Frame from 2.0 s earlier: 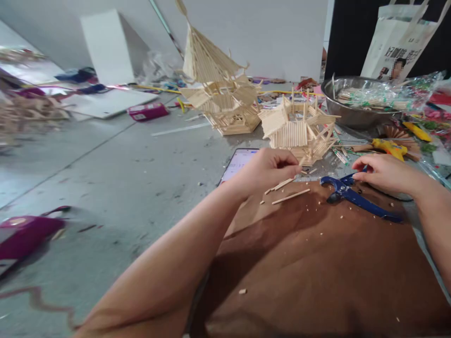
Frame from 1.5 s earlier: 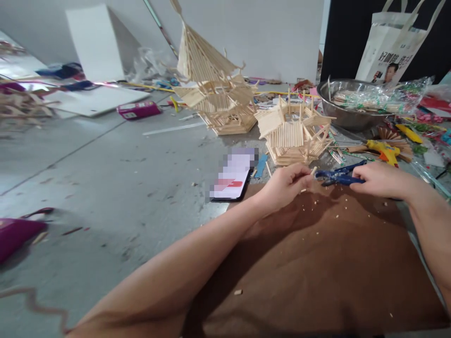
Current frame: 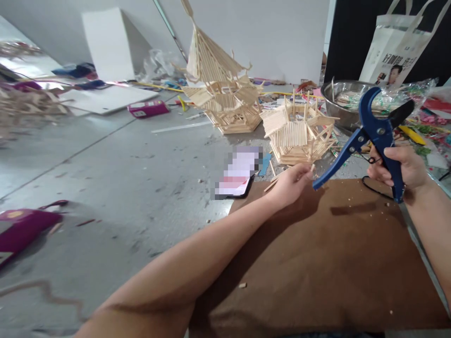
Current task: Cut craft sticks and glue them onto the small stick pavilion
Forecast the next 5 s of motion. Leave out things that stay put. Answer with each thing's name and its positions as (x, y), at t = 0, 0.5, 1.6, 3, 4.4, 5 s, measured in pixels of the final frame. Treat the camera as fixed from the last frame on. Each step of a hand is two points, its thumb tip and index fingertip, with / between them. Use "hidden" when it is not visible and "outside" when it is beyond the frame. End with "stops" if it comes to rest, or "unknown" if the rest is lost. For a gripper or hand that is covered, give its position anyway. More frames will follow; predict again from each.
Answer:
blue pipe cutter: (376, 133) (337, 158) (337, 166) (323, 176) stops
short wooden craft stick: (312, 169) (309, 167) (324, 186) hidden hidden hidden
left hand: (314, 172)/(315, 174) (313, 171)/(312, 181) (324, 189)/(321, 196) (308, 184)/(314, 189) (314, 185)/(313, 186) (315, 185)/(315, 189)
right hand: (378, 150)/(374, 159) (335, 174)/(327, 170) (329, 181)/(329, 175) (330, 186)/(326, 171) (335, 187)/(329, 175) (334, 188)/(332, 178)

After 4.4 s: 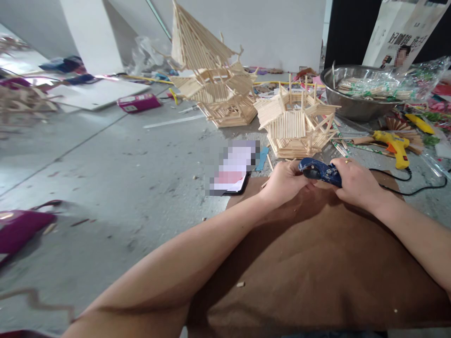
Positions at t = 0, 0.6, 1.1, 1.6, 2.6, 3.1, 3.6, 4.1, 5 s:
blue pipe cutter: (323, 171) (325, 170) (324, 171) (323, 172) (331, 162) (324, 170) (323, 172) (351, 164) (347, 150)
right hand: (336, 182)/(330, 169) (335, 182)/(333, 172) (336, 182)/(336, 173) (334, 182)/(333, 170) (338, 173)/(340, 162) (333, 181)/(332, 166) (334, 182)/(332, 169) (365, 163)/(355, 149) (362, 157)/(356, 132)

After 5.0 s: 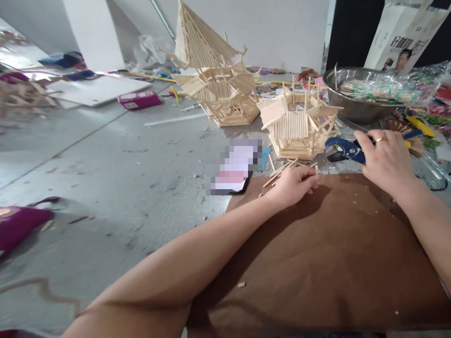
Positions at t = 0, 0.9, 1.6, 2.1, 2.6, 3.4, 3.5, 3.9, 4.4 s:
blue pipe cutter: (349, 151) (329, 173) (328, 173) stops
left hand: (319, 178)/(317, 186) (311, 182)/(319, 190) (312, 184)/(316, 192) (313, 184)/(317, 191) (311, 185)/(317, 191) (316, 184)/(319, 192) stops
right hand: (364, 159)/(359, 134) (333, 184)/(327, 165) (332, 184)/(329, 168) (331, 183)/(330, 167) (333, 183)/(332, 168) (330, 182)/(337, 173) stops

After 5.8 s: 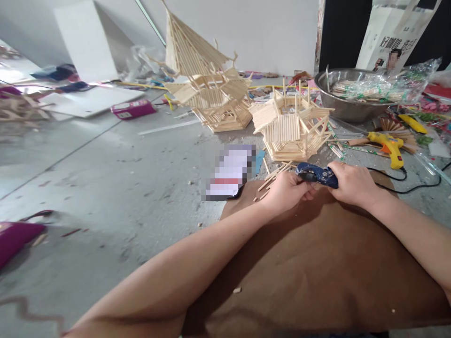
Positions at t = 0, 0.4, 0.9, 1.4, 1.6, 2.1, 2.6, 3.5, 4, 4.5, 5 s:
blue pipe cutter: (320, 175) (320, 175) (321, 174) (336, 158) (332, 166) (332, 168) (331, 173) (331, 174) (331, 174) (332, 173) (336, 159)
short wooden craft stick: hidden hidden hidden (313, 171) (313, 170) (314, 173) (307, 181) (308, 182) (308, 182) (309, 180) (312, 170)
left hand: (316, 185)/(316, 192) (312, 187)/(315, 192) (316, 183)/(317, 191) (317, 178)/(317, 186) (317, 178)/(316, 186) (315, 181)/(312, 191) (310, 187)/(304, 195) (312, 183)/(307, 194) (314, 182)/(307, 191) (314, 184)/(310, 191) (313, 178)/(310, 186)
right hand: (329, 184)/(330, 173) (327, 183)/(329, 172) (327, 182)/(333, 174) (344, 167)/(342, 147) (338, 173)/(334, 157) (340, 172)/(334, 157) (341, 176)/(334, 163) (342, 177)/(336, 166) (344, 176)/(337, 166) (344, 177)/(339, 168) (343, 169)/(340, 150)

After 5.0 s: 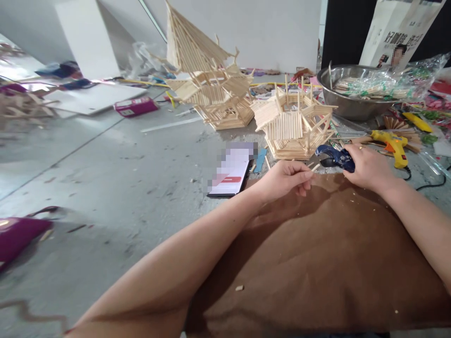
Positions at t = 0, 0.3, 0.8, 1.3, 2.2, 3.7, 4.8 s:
blue pipe cutter: (339, 158) (337, 164) (335, 165) (335, 165) (335, 166) (330, 161) (324, 171)
short wooden craft stick: (315, 168) (284, 141) (260, 132) (260, 136) (262, 136) (303, 156) (304, 175)
left hand: (316, 177)/(312, 185) (288, 145)/(294, 151) (257, 135)/(267, 139) (260, 141)/(268, 144) (267, 140)/(273, 151) (304, 161)/(305, 165) (308, 179)/(309, 191)
right hand: (345, 167)/(343, 148) (336, 174)/(341, 154) (336, 174)/(339, 156) (335, 175)/(339, 156) (335, 174)/(339, 156) (330, 173)/(330, 158) (331, 183)/(326, 167)

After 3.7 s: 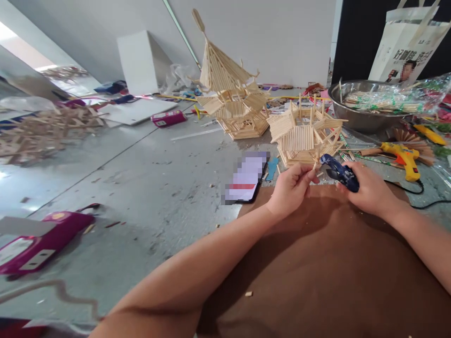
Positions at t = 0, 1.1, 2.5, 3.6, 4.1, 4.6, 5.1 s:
blue pipe cutter: (341, 174) (335, 183) (348, 173) (350, 172) (359, 167) stops
short wooden craft stick: (314, 167) (314, 185) (318, 171) (299, 172) (303, 170) (292, 154) (286, 155)
left hand: (315, 171)/(316, 175) (318, 189)/(319, 201) (319, 176)/(321, 186) (301, 175)/(302, 184) (304, 173)/(307, 182) (295, 156)/(295, 168) (290, 157)/(289, 163)
right hand: (340, 184)/(340, 168) (341, 193)/(336, 178) (348, 182)/(353, 168) (344, 181)/(345, 163) (338, 192)/(332, 191) (288, 146)/(292, 151) (274, 144)/(286, 151)

